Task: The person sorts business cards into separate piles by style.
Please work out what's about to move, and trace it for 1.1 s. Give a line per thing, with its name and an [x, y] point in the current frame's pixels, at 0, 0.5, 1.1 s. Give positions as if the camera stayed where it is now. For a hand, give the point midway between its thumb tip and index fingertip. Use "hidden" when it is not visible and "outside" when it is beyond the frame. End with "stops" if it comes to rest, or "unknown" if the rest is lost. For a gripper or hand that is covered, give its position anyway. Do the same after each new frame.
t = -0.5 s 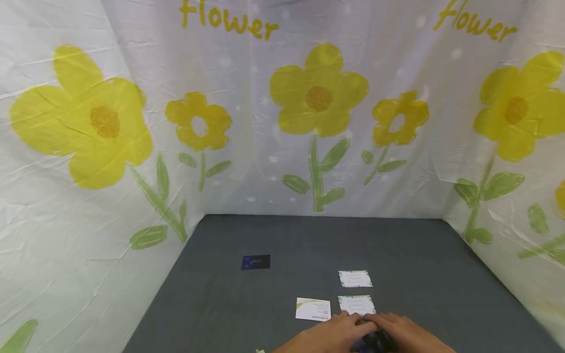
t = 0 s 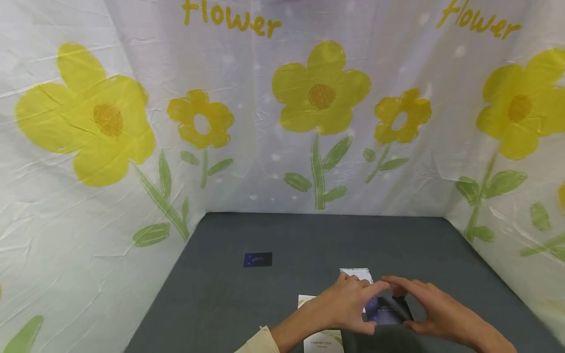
dark blue business card: [388, 310] [379, 305] [260, 251]
left hand: [375, 307] [362, 300] [252, 248]
right hand: [387, 302] [378, 304] [262, 252]

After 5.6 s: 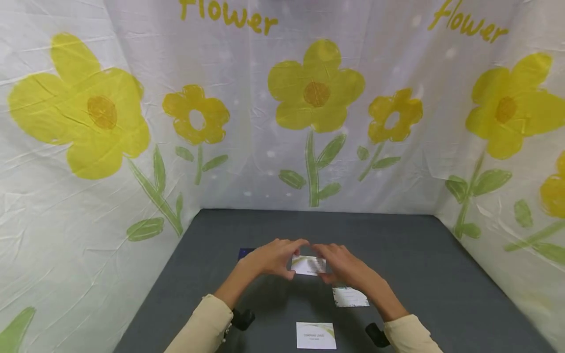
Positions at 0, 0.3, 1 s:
white business card with green swoosh: [308, 265] [294, 244] [288, 257]
left hand: [297, 259] [283, 238] [276, 250]
right hand: [311, 262] [296, 241] [290, 249]

